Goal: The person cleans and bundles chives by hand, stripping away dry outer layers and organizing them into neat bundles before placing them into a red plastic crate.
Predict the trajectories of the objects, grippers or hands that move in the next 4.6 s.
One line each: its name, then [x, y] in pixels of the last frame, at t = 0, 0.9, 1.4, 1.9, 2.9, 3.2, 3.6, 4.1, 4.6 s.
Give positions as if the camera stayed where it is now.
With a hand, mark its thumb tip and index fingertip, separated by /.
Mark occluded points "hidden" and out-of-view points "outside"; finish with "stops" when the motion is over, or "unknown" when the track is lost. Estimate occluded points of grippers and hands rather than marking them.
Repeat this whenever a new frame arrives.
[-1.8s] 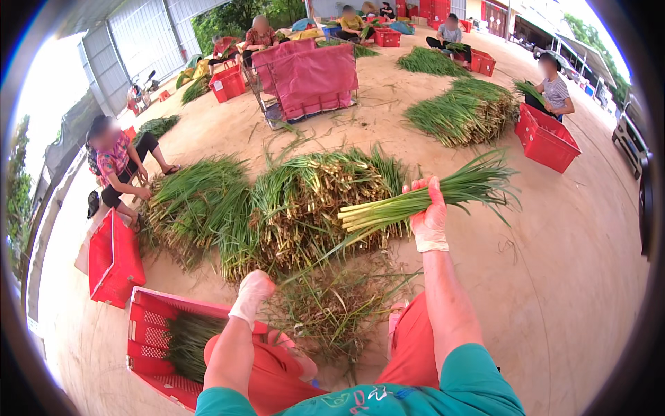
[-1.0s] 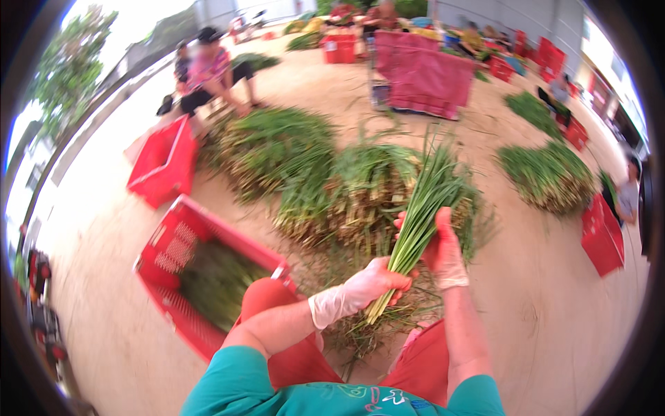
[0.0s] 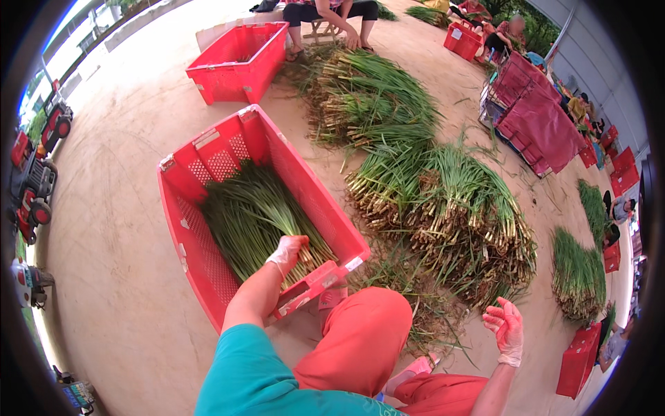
left hand: [307, 239]/[306, 242] [305, 243]/[290, 253] [424, 190]/[410, 185] [516, 202]/[507, 201] [523, 227]/[509, 221] [491, 228]/[489, 220] [495, 214]/[494, 214] [477, 195]/[475, 199] [486, 223]/[480, 217]
right hand: [510, 302]/[500, 299] [479, 314]/[477, 308] [463, 340]/[464, 326] [474, 359]/[481, 340] [480, 359]/[488, 335] [477, 362]/[484, 336] [481, 362]/[486, 341] [480, 360]/[485, 340] [478, 358]/[482, 339]

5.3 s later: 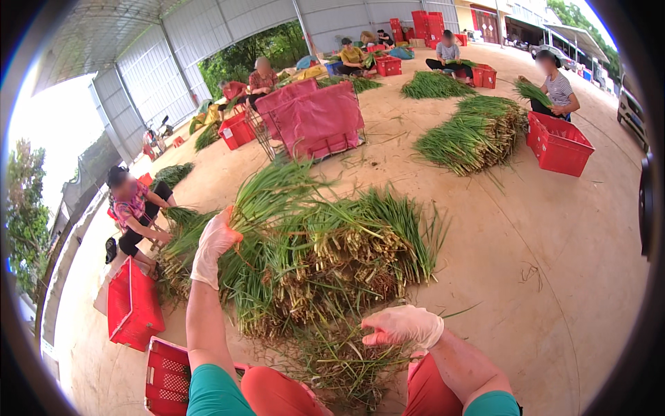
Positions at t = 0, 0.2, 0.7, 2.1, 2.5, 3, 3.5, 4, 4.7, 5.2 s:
bundle of green chives: [262, 200] [244, 207] [192, 214] [363, 279] [389, 273] [387, 282] [413, 268] [395, 278] [435, 268] [388, 287]
left hand: [237, 235]/[234, 205] [210, 243]/[208, 206] [152, 275]/[145, 230] [290, 354]/[305, 323] [313, 344]/[326, 317] [328, 337]/[339, 333] [236, 336]/[232, 335] [347, 343]/[351, 332] [275, 351]/[273, 347] [361, 331]/[374, 309]
right hand: [365, 343]/[367, 327] [355, 312]/[355, 305] [343, 315]/[351, 316] [413, 265]/[351, 250] [419, 252]/[378, 245] [404, 254]/[365, 252] [424, 243]/[392, 238] [396, 260]/[370, 256] [447, 241]/[417, 231] [400, 265]/[360, 259]

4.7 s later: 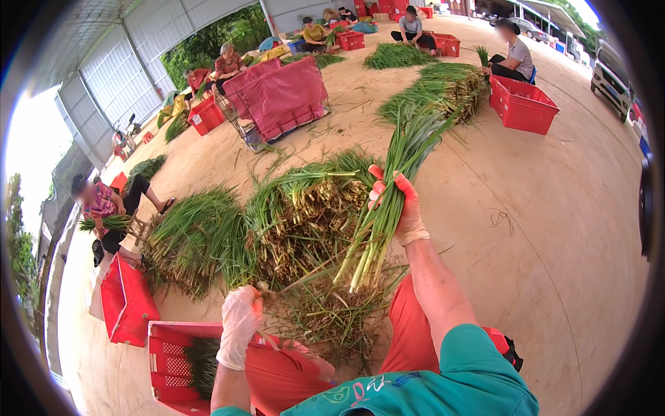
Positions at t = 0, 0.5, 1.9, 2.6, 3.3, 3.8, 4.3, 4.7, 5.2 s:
bundle of green chives: [393, 198] [353, 216] [343, 214] [358, 216] [372, 202] [371, 200] [399, 194] [384, 196] [377, 201]
left hand: [262, 298]/[260, 295] [335, 259]/[343, 235] [264, 214]/[269, 210] [324, 280]/[330, 270] [328, 254]/[332, 243] [320, 287]/[327, 279] [309, 308]/[311, 299] [333, 255]/[331, 247] [324, 241]/[322, 240]
right hand: [399, 172]/[372, 168] [359, 193]/[326, 196] [339, 211]/[321, 211] [356, 194]/[348, 198] [353, 200]/[353, 201] [364, 189]/[362, 191] [401, 172]/[399, 175] [370, 188]/[374, 185] [364, 193]/[361, 193]

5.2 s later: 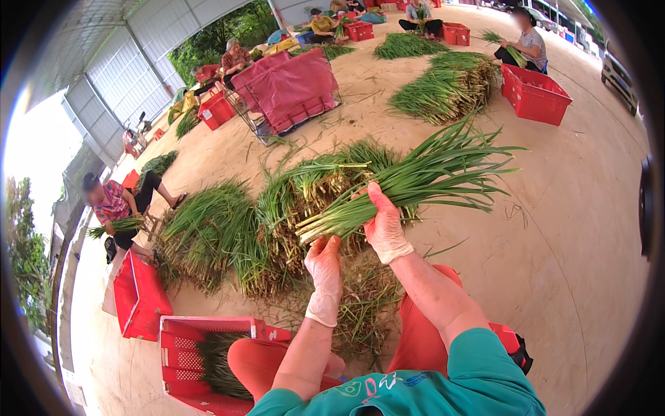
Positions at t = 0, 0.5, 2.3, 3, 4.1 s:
bundle of green chives: [387, 193] [394, 185] [371, 205] [372, 207] [388, 204]
left hand: [333, 235]/[331, 234] [322, 280]/[319, 280] [332, 259]/[324, 249] [324, 265]/[325, 258] [341, 260]/[359, 259]
right hand: [374, 186]/[370, 186] [393, 173]/[386, 176] [374, 184]/[366, 189] [378, 183]/[373, 187] [388, 175]/[367, 174]

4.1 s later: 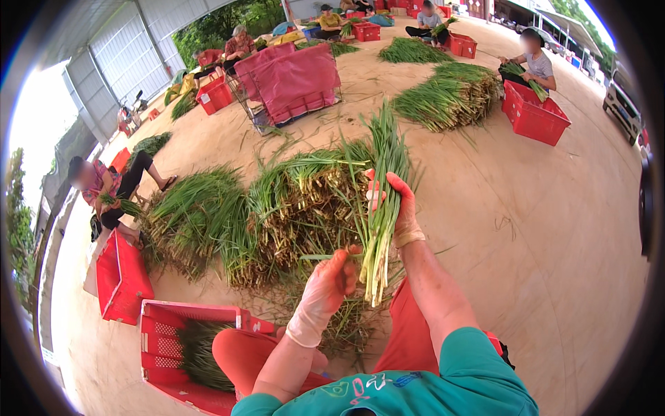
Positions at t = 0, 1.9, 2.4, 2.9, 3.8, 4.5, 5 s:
bundle of green chives: [387, 203] [371, 205] [363, 205] [367, 203] [333, 221] [357, 208] [361, 199]
left hand: [337, 254]/[353, 255] [297, 259]/[297, 250] [353, 256]/[356, 241] [358, 272]/[359, 259] [333, 283]/[343, 266] [317, 262]/[318, 258] [322, 268]/[320, 264]
right hand: [389, 175]/[369, 171] [370, 187]/[350, 188] [355, 192]/[353, 193] [361, 185]/[358, 187] [358, 194]/[313, 212] [358, 188]/[343, 194] [352, 191]/[348, 192]

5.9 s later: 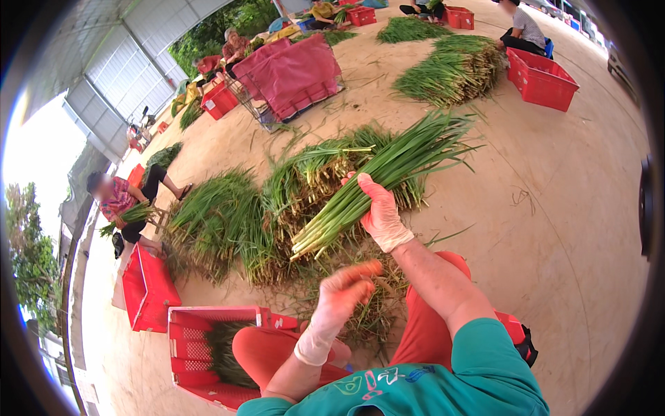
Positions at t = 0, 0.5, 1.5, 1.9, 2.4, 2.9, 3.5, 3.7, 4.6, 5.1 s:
bundle of green chives: [374, 183] [369, 184] [370, 182] [362, 195] [349, 200] [349, 203] [354, 199] [368, 192] [342, 208] [346, 214]
left hand: [365, 274]/[368, 262] [351, 258]/[357, 259] [373, 299]/[376, 300] [336, 264]/[322, 239] [336, 265]/[327, 244] [340, 253]/[340, 250] [337, 264]/[336, 259] [334, 290]/[334, 287] [362, 268]/[356, 254] [351, 268]/[326, 239]
right hand: [363, 178]/[355, 174] [360, 182]/[351, 175] [355, 186]/[348, 179] [347, 199]/[346, 196] [334, 201]/[332, 203] [332, 208]/[334, 209] [336, 204]/[339, 203] [355, 183]/[354, 187] [344, 194]/[334, 198] [339, 212]/[328, 215]

